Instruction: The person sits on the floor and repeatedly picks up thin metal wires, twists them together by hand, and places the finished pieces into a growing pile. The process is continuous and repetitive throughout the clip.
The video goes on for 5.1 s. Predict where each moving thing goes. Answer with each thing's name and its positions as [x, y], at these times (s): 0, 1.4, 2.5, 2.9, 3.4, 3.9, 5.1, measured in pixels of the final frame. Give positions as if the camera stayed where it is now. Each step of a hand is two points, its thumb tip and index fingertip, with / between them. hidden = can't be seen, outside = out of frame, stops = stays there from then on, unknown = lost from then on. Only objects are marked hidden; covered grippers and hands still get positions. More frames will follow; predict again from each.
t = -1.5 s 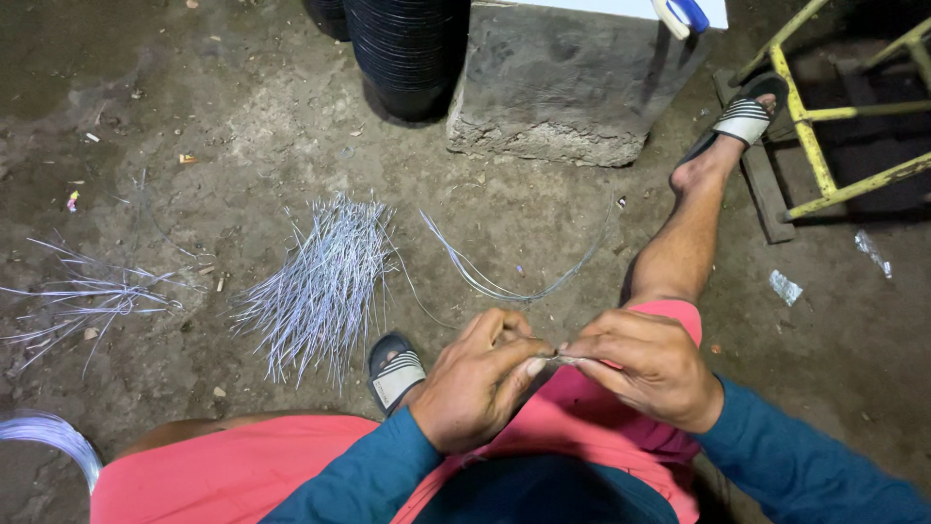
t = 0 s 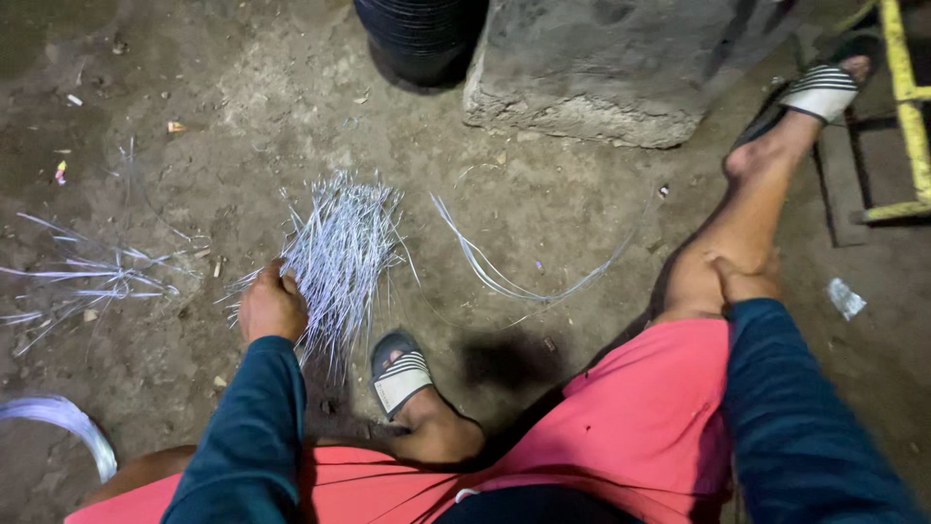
thin silver wire: hidden [514, 367] [498, 482] [470, 439] [513, 489] [508, 486] [460, 360]
left hand: [288, 271]/[282, 262] [446, 325]/[423, 297] [448, 311]/[458, 284] [432, 300]/[448, 279] [486, 340]/[494, 321] [505, 348]/[514, 331] [419, 267]/[439, 257]
right hand: [722, 253]/[760, 256] [613, 328]/[611, 309] [530, 395]/[515, 357] [534, 403]/[519, 383] [542, 342]/[541, 305] [519, 335]/[507, 316] [482, 371]/[480, 374]

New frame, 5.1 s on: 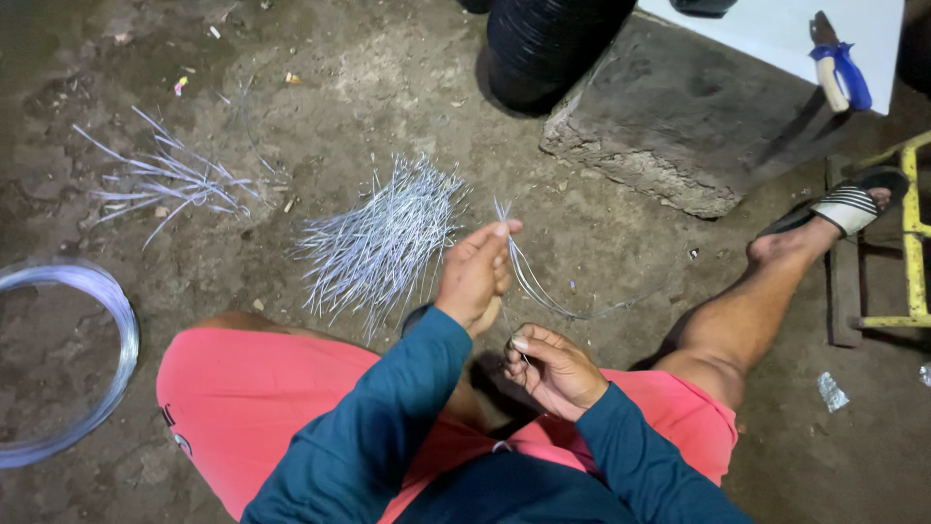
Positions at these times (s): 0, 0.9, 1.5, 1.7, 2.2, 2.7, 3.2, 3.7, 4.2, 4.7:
thin silver wire: [509, 323] [490, 308] [501, 293] [528, 298] [568, 333] [556, 343] [520, 321] [520, 321] [520, 319] [500, 326]
left hand: [502, 231]/[517, 230] [448, 206]/[458, 202] [459, 189]/[471, 178] [498, 231]/[482, 224] [564, 342]/[561, 325] [562, 344]/[562, 344] [561, 326]/[563, 326] [560, 328]/[560, 328] [560, 327]/[561, 326] [562, 339]/[558, 340]
right hand: [523, 341]/[520, 343] [531, 359]/[533, 372] [539, 357]/[540, 370] [560, 339]/[560, 348] [574, 342]/[576, 354] [572, 353]/[569, 358] [587, 340]/[573, 339] [575, 346]/[567, 351] stops

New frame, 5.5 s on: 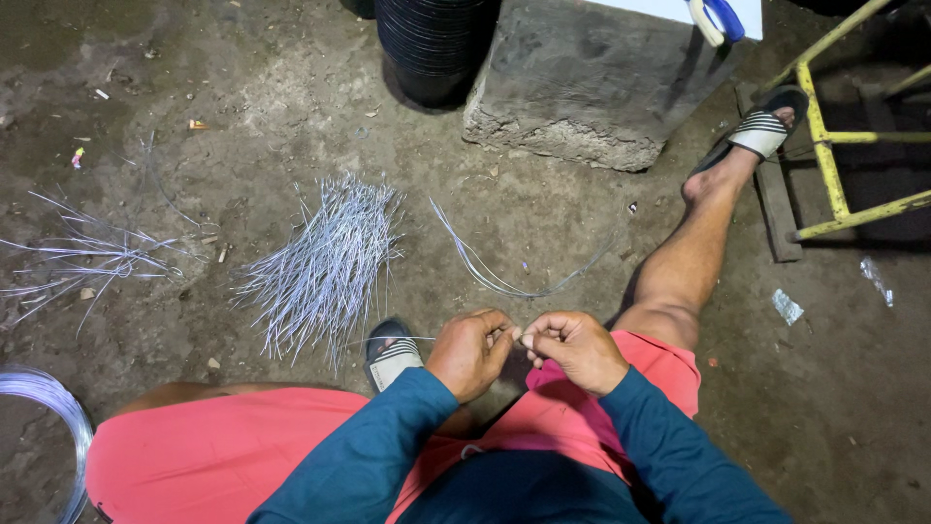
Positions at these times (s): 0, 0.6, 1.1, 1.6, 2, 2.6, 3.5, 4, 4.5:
thin silver wire: [451, 339] [518, 338] [489, 247] [514, 277] [513, 287] [500, 253] [550, 342] [581, 346] [617, 316]
left hand: [512, 336]/[508, 332] [516, 337]/[508, 339] [523, 336]/[517, 346] [535, 351]/[527, 364] [534, 351]/[530, 366] [533, 355]/[527, 364] [536, 346]/[546, 334] [562, 363]/[565, 363] [498, 347]/[528, 322]
right hand: [528, 339]/[524, 345] [527, 340]/[525, 344] [547, 351]/[542, 323] [550, 357]/[547, 350] [558, 364]/[554, 338] [548, 357]/[543, 355] [573, 349]/[571, 346] [613, 327]/[629, 352] [722, 269]/[727, 285]

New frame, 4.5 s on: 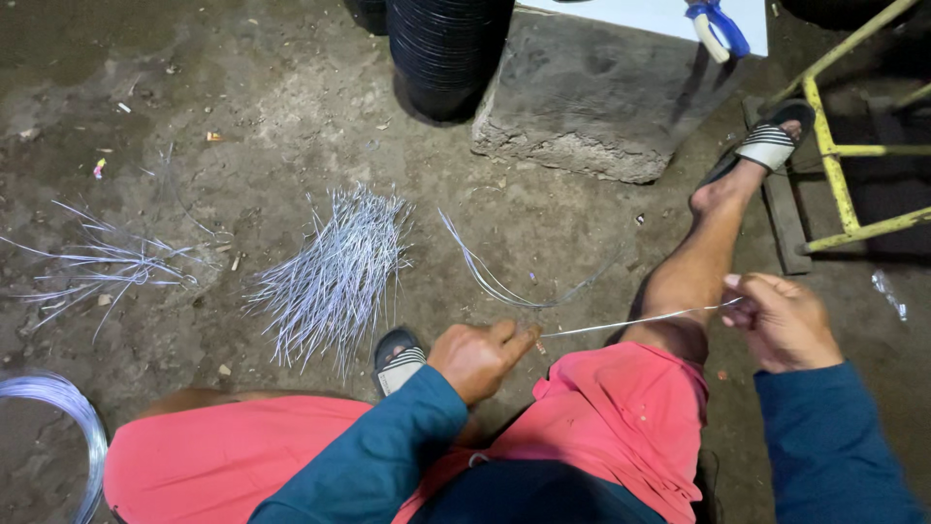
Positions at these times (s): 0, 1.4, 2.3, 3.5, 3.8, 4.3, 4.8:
thin silver wire: [626, 323] [374, 265] hidden hidden hidden hidden hidden
thin silver wire: hidden [536, 303] [503, 329] [529, 405] [539, 439] [503, 441] [511, 430]
left hand: [506, 354]/[536, 329] [408, 294]/[391, 262] [422, 266]/[430, 258] [426, 290]/[428, 276] [454, 288]/[459, 272] [471, 285]/[478, 273] [512, 292]/[516, 281]
right hand: [732, 276]/[737, 292] [534, 304]/[536, 303] [556, 346]/[558, 336] [631, 336]/[625, 320] [591, 359]/[580, 336] [523, 402]/[503, 398] [547, 311]/[549, 281]

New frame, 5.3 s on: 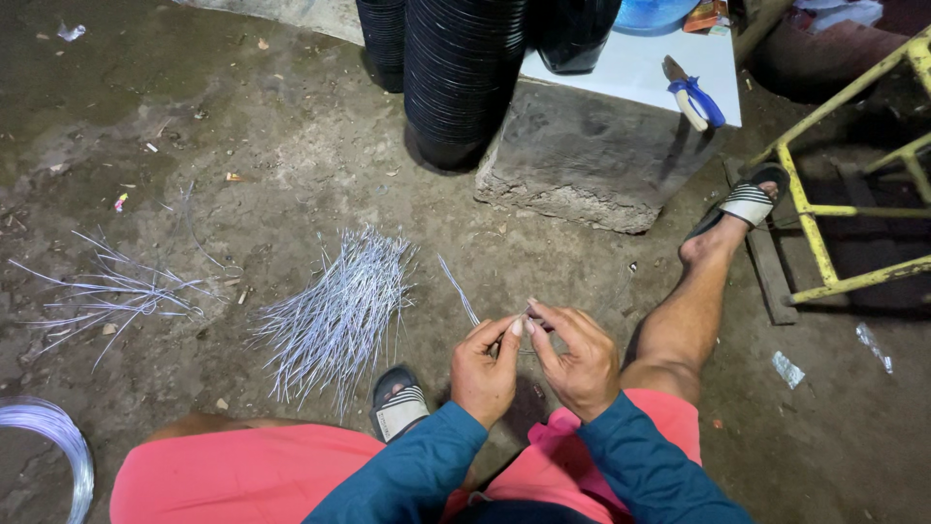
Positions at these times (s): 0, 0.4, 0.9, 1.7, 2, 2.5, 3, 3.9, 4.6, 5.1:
thin silver wire: [521, 422] [502, 429] [501, 411] [464, 370] [464, 374] [463, 364] [462, 342] [536, 376] [532, 365] [538, 366]
left hand: [518, 327]/[521, 316] [481, 303]/[492, 297] [469, 294]/[481, 289] [423, 278]/[428, 274] [413, 283]/[420, 276] [417, 271]/[424, 267] [406, 261]/[416, 250] [534, 375]/[537, 373] [530, 360]/[531, 359] [539, 363]/[539, 363]
right hand: [531, 325]/[534, 301] [513, 352]/[510, 326] [493, 380]/[484, 374] [495, 395]/[492, 403] [501, 402]/[499, 409] [504, 404]/[504, 410] [512, 391]/[512, 404] [547, 379]/[549, 384] [550, 369]/[545, 377] [549, 371]/[545, 374]

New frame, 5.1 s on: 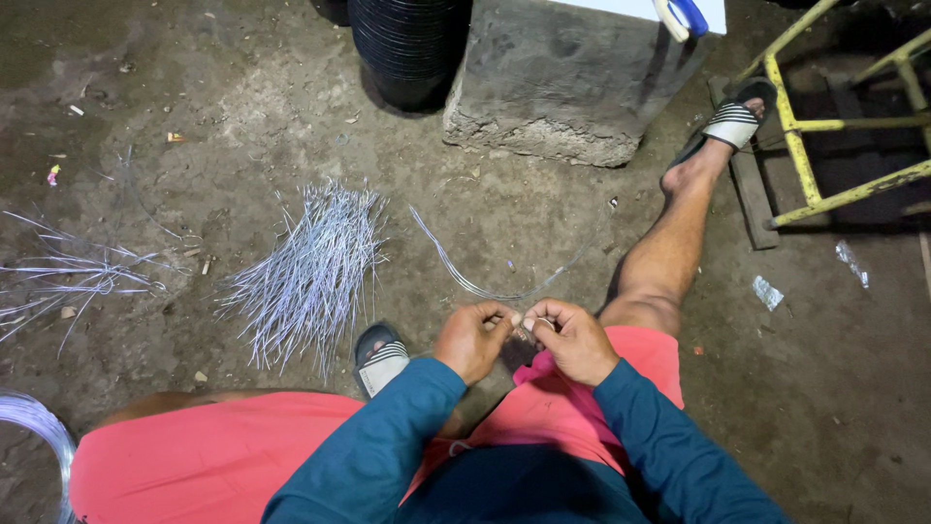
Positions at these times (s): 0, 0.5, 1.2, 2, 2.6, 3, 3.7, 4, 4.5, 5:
thin silver wire: [518, 322] [508, 269] [548, 348] [546, 344] [477, 234] [501, 235] [549, 338] [559, 342] [609, 292] [391, 231]
left hand: [519, 319]/[519, 319] [526, 331]/[523, 338] [546, 347]/[536, 347] [543, 344]/[540, 358] [544, 352]/[538, 352] [541, 352]/[533, 357] [534, 350]/[551, 330] [541, 347]/[547, 342] [498, 353]/[512, 333] [362, 278]/[360, 275]
right hand: [530, 325]/[526, 328] [544, 339]/[548, 331] [562, 347]/[557, 355] [567, 363]/[562, 345] [560, 352]/[553, 356] [559, 355]/[556, 351] [568, 350]/[569, 337] [568, 331]/[583, 350] [722, 203]/[725, 230] [524, 286]/[521, 285]

